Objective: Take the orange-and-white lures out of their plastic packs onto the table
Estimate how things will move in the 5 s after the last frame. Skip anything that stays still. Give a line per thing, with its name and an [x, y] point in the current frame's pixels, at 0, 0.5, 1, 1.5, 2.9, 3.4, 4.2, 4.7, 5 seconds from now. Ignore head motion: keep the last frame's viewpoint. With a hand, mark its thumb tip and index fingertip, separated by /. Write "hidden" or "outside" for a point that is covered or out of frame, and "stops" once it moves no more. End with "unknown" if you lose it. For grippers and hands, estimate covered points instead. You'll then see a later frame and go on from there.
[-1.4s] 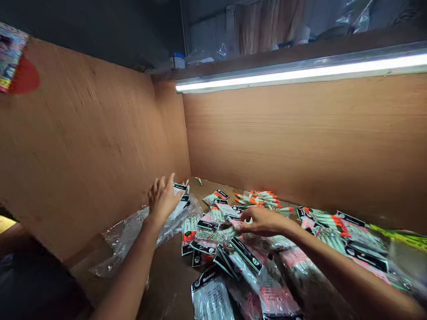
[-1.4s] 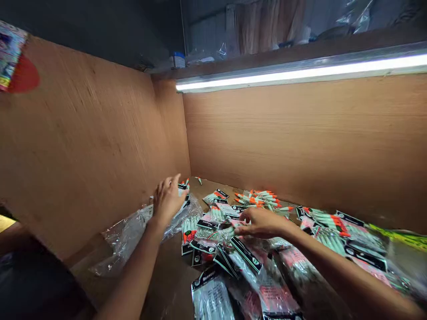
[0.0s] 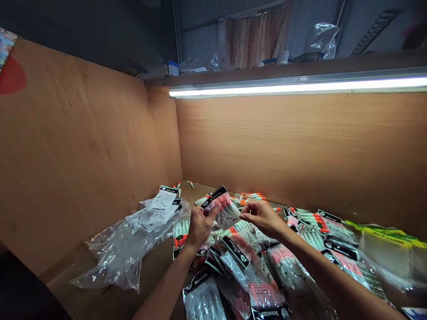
plastic lure pack with black header: [222, 208] [228, 199] [231, 195] [252, 174] [168, 196] stops
plastic lure pack with black header: hidden hidden hidden hidden [243, 197] [251, 200] [245, 198] [237, 191] [255, 172]
left hand: [221, 207]/[214, 218] [232, 191]/[232, 197] [231, 189]/[229, 192] [213, 181]/[205, 176] [232, 180]/[229, 185] [256, 198]/[253, 195] [246, 191]/[244, 195] [243, 190]/[239, 190] [221, 179]/[212, 173]
right hand: [239, 214]/[243, 217] [239, 218]/[236, 207] [246, 190]/[245, 178] [259, 161]/[260, 162] [258, 209]/[255, 206] [269, 210]/[270, 214] [262, 218]/[259, 223] [249, 186]/[250, 174] [264, 163]/[262, 165]

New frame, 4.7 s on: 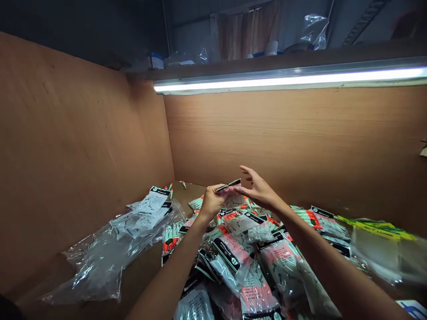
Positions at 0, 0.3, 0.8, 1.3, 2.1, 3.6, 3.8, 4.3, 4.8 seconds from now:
plastic lure pack with black header: [229, 191] [247, 171] [251, 178] [261, 177] [196, 190] [170, 211] stops
plastic lure pack with black header: hidden [202, 221] [202, 221] [202, 221] [202, 221] [202, 221] [202, 221] [200, 219] [206, 205]
left hand: [234, 190]/[231, 190] [212, 179]/[204, 173] [216, 182]/[212, 175] [224, 188]/[223, 181] [191, 194]/[192, 182] [156, 220]/[161, 215] [155, 216]/[160, 211] [187, 206]/[187, 206] [203, 197]/[207, 211]
right hand: [241, 186]/[242, 174] [256, 161]/[254, 164] [262, 164]/[263, 167] [267, 167]/[266, 168] [243, 218]/[235, 209] [232, 212]/[229, 212] [215, 221]/[213, 217] [206, 227]/[202, 213] [211, 209]/[207, 192]

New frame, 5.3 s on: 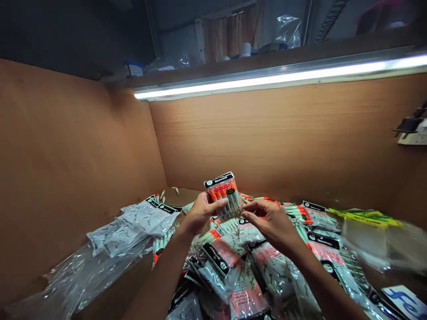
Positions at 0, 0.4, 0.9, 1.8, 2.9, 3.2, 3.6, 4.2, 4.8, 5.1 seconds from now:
plastic lure pack with black header: [224, 196] [228, 196] [225, 192] [228, 188] [231, 186] [247, 173] [218, 179] [156, 207] stops
plastic lure pack with black header: [194, 208] [194, 208] [194, 208] [194, 208] [194, 208] [194, 208] [195, 207] [197, 206] [234, 207] [232, 203]
left hand: [229, 200]/[229, 194] [233, 199]/[233, 197] [226, 195]/[229, 192] [227, 195]/[226, 193] [222, 193]/[214, 180] [189, 178]/[182, 172] [213, 191]/[206, 177] [199, 208]/[195, 197] [221, 189]/[236, 196] [234, 208]/[232, 201]
right hand: [245, 212]/[245, 214] [249, 206]/[251, 212] [252, 198]/[250, 206] [259, 194]/[253, 195] [235, 174]/[233, 178] [249, 163]/[249, 164] [217, 171]/[217, 171] [256, 235]/[250, 194] [237, 216]/[237, 201] [239, 213]/[241, 195]

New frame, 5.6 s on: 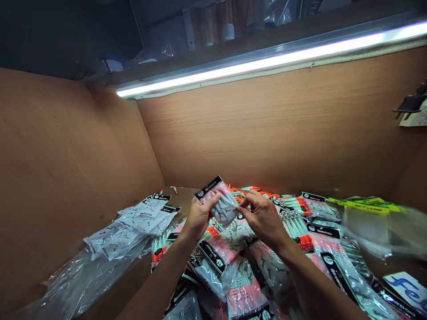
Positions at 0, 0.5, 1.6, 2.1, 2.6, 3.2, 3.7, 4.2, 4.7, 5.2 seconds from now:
plastic lure pack with black header: [220, 201] [215, 204] [225, 170] [232, 172] [237, 167] [215, 171] [155, 210] stops
plastic lure pack with black header: [248, 226] [248, 226] [248, 226] [248, 226] [248, 226] [248, 226] [248, 226] [229, 212] [217, 199] [216, 203]
left hand: [220, 194]/[218, 192] [220, 198]/[225, 199] [198, 186]/[193, 178] [196, 185]/[191, 178] [196, 185]/[191, 178] [207, 190]/[195, 176] [159, 191]/[139, 177] [221, 207]/[231, 203] [218, 195]/[218, 191] [218, 196]/[223, 197]
right hand: [237, 207]/[242, 211] [226, 232]/[225, 237] [232, 159]/[234, 160] [239, 161]/[241, 162] [244, 157]/[245, 158] [226, 165]/[230, 164] [254, 213]/[259, 212] [227, 191]/[231, 194] [232, 212]/[236, 215] [228, 215]/[223, 215]

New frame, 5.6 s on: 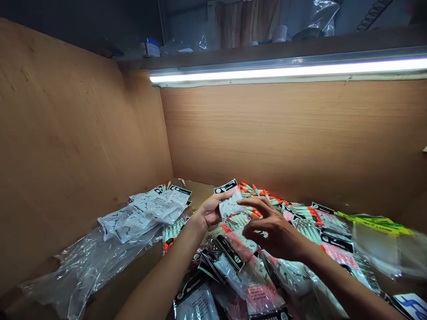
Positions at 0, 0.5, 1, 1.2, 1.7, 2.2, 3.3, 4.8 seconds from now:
plastic lure pack with black header: [230, 199] [236, 193] [255, 159] [250, 159] [177, 193] [176, 200] stops
plastic lure pack with black header: hidden hidden hidden hidden [229, 225] [235, 238] [233, 196] [249, 160]
left hand: [236, 193]/[240, 195] [242, 195]/[236, 184] [212, 174]/[203, 166] [224, 178]/[211, 167] [180, 185]/[167, 169] [232, 198]/[233, 193] [236, 187]/[238, 190] [223, 182]/[212, 169]
right hand: [250, 232]/[247, 236] [239, 179]/[239, 180] [259, 155]/[261, 162] [257, 155]/[260, 161] [236, 216]/[233, 220] [249, 221]/[247, 219] [257, 210]/[256, 215] [254, 153]/[257, 155]

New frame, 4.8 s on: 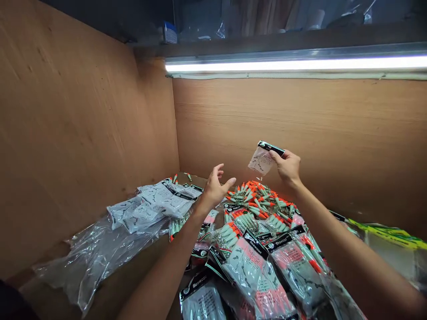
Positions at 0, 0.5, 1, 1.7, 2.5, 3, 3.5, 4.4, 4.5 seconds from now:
plastic lure pack with black header: [264, 158] [182, 175] [174, 186] stops
plastic lure pack with black header: hidden hidden [292, 204] [262, 193] [267, 199] [260, 188] [257, 191] [243, 185] [248, 180]
left hand: [235, 179]/[223, 165] [187, 174]/[171, 156] [270, 203]/[262, 177] [266, 191]/[261, 184] [269, 195]/[266, 197] [269, 195]/[269, 198] [251, 191]/[250, 191] [245, 188]/[241, 180] [238, 184]/[228, 169]
right hand: [269, 152]/[270, 154] [286, 205]/[289, 210] [316, 193]/[313, 199] [281, 209]/[281, 217] [283, 203]/[279, 210] [278, 202]/[277, 202] [291, 197]/[288, 202] [247, 180]/[244, 171] [252, 170]/[252, 172]

